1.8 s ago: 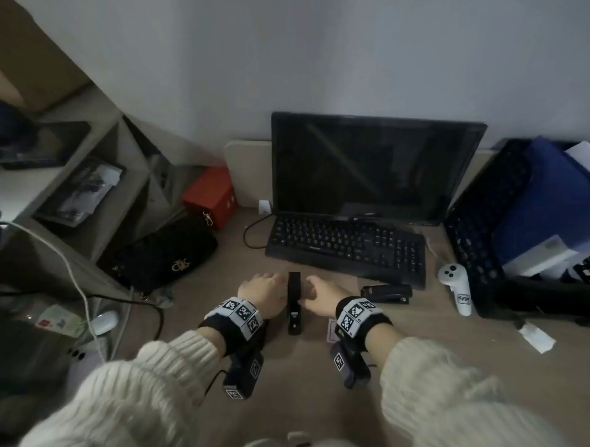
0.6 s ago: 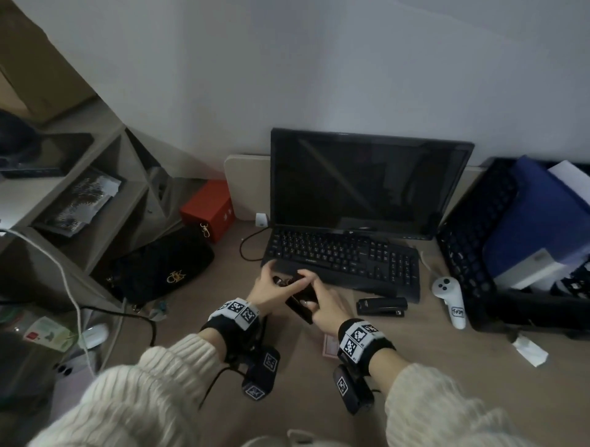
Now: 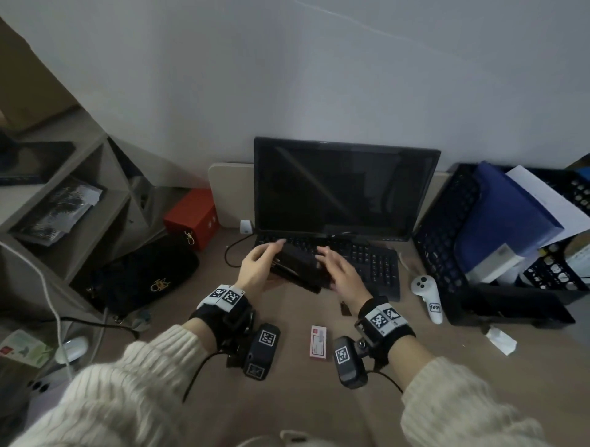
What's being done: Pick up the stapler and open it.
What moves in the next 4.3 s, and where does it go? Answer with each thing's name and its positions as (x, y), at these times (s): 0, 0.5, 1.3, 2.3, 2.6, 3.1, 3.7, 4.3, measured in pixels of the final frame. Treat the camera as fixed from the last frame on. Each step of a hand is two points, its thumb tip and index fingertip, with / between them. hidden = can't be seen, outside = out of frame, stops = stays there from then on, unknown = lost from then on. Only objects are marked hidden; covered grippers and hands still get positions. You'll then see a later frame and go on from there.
black stapler: (298, 265) (296, 257) (290, 246) (292, 244) (294, 243) (299, 244) (309, 246) (306, 245)
left hand: (283, 243)/(282, 248) (275, 229)/(282, 238) (265, 221)/(271, 222) (262, 218)/(278, 221) (263, 218)/(279, 218) (270, 214)/(288, 242) (283, 229)/(290, 245) (272, 215)/(292, 246)
right hand: (324, 252)/(314, 247) (318, 254)/(310, 252) (327, 251)/(311, 245) (333, 238)/(313, 242) (336, 237)/(316, 241) (313, 248)/(312, 248) (330, 243)/(322, 248) (337, 235)/(320, 244)

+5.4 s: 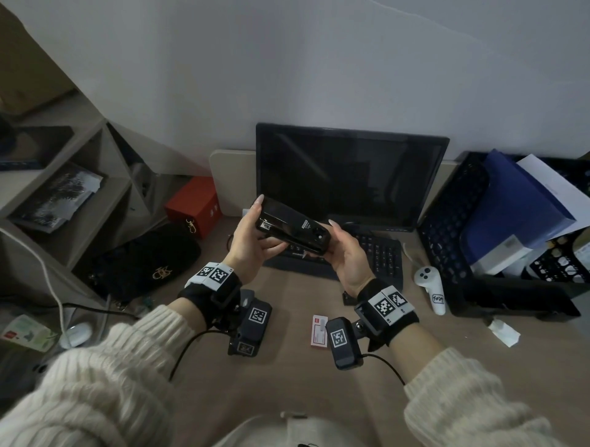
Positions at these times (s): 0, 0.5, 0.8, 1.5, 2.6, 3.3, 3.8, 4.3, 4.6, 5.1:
black stapler: (293, 227) (294, 226) (296, 225) (291, 230) (292, 232) (293, 235) (309, 237) (310, 243) stops
left hand: (262, 202)/(269, 202) (261, 200)/(278, 209) (266, 198)/(279, 205) (265, 197)/(283, 222) (268, 197)/(284, 222) (269, 198)/(287, 223) (293, 232)/(294, 232) (288, 227)/(299, 239) (291, 237)/(298, 245) (290, 234)/(300, 241)
right hand: (334, 224)/(309, 222) (331, 219)/(305, 227) (333, 220)/(307, 231) (322, 239)/(297, 242) (320, 231)/(299, 237) (320, 228)/(298, 242) (343, 225)/(310, 245) (345, 233)/(314, 255) (343, 238)/(317, 260) (350, 231)/(317, 249)

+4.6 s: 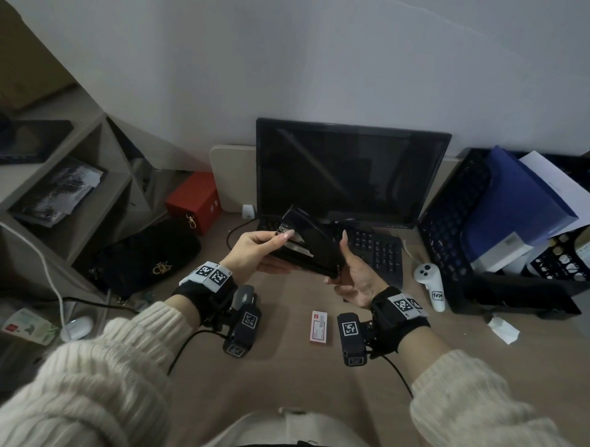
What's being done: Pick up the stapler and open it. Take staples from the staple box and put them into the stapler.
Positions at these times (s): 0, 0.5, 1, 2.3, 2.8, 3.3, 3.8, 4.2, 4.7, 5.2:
black stapler: (310, 242) (310, 241) (316, 241) (286, 255) (286, 326) (287, 315) (296, 325) (288, 332) (281, 329) (278, 336)
red and white staple box: (318, 327) (318, 327) (318, 327) (318, 327) (318, 326) (318, 323) (335, 321) (338, 333) (340, 331) (333, 304)
left hand: (290, 233)/(297, 240) (290, 230)/(300, 237) (272, 222)/(279, 230) (298, 251)/(291, 233) (290, 341)/(286, 324) (289, 329)/(285, 310) (295, 340)/(301, 324) (281, 351)/(281, 331) (266, 337)/(269, 323) (300, 324)/(294, 309)
right hand: (343, 234)/(316, 256) (349, 227)/(316, 244) (342, 243)/(331, 241) (303, 284)/(301, 264) (323, 328)/(325, 316) (307, 336)/(319, 304) (325, 337)/(336, 308) (328, 348)/(341, 322) (332, 339)/(344, 320) (327, 304)/(337, 291)

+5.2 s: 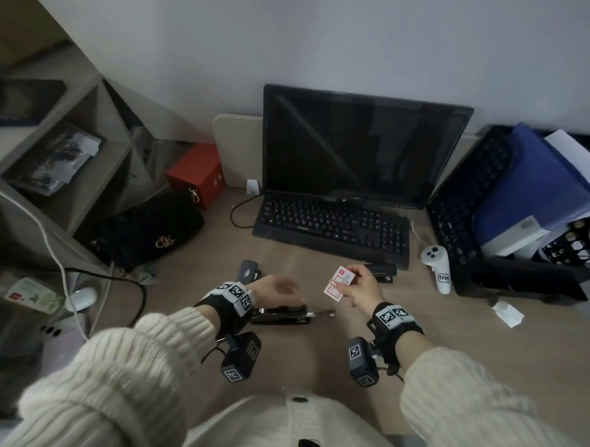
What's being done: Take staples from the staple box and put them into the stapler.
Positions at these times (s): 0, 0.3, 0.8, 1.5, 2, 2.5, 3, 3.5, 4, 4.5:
red and white staple box: (339, 283) (321, 266) (313, 261) (314, 267) (299, 262) (290, 249) (293, 258) (301, 276) (296, 276) (296, 281)
left hand: (305, 302)/(299, 286) (321, 274)/(315, 278) (315, 265)/(308, 273) (312, 284)/(312, 280) (307, 265)/(305, 273) (298, 246)/(301, 256) (288, 238)/(300, 253) (307, 263)/(307, 275) (305, 260)/(305, 277) (306, 266)/(304, 282)
right hand: (333, 283)/(343, 270) (316, 265)/(326, 254) (307, 260)/(319, 249) (311, 262)/(316, 259) (317, 243)/(317, 249) (306, 256)/(302, 267) (320, 250)/(313, 258) (325, 248)/(317, 256) (312, 257)/(319, 272) (313, 264)/(321, 278)

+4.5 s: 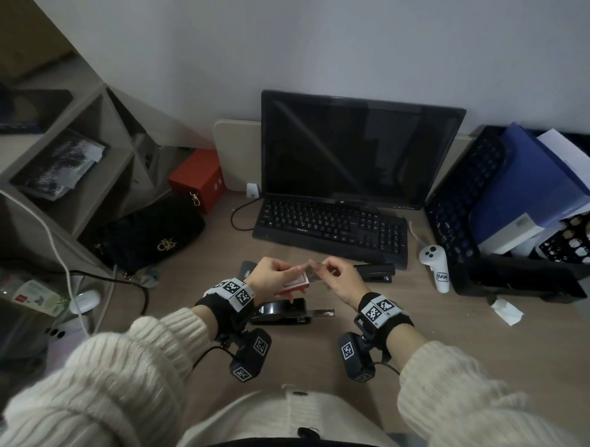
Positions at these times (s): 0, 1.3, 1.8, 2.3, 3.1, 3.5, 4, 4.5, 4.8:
red and white staple box: (295, 280) (284, 283) (281, 290) (282, 292) (283, 292) (283, 293) stops
small strip of staples: hidden (322, 276) (327, 302) (314, 314) (317, 313) (316, 314) hidden hidden hidden
left hand: (304, 265)/(303, 281) (288, 271)/(288, 283) (285, 279)/(284, 291) (286, 280)/(287, 291) stops
right hand: (311, 263)/(319, 277) (320, 277)/(321, 276) (326, 299)/(328, 294) (313, 312)/(314, 310) (315, 313)/(317, 310) (312, 314)/(315, 307) (324, 310)/(329, 301) (313, 311)/(328, 297) (309, 312)/(327, 297)

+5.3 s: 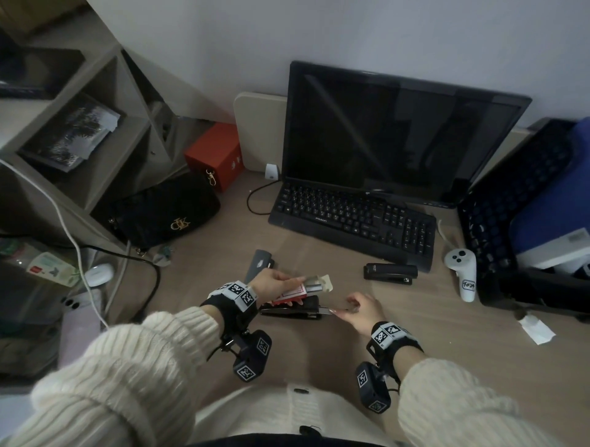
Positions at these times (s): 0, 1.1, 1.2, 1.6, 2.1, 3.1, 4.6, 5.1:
small strip of staples: hidden hidden hidden hidden (346, 292) (336, 309) hidden hidden
right hand: (330, 309)/(344, 301) (317, 269)/(337, 284) (319, 269)/(338, 284) (321, 275)/(333, 293) (346, 290)/(347, 300) (337, 307)/(338, 293) (329, 314)/(333, 301) (336, 308)/(346, 307)

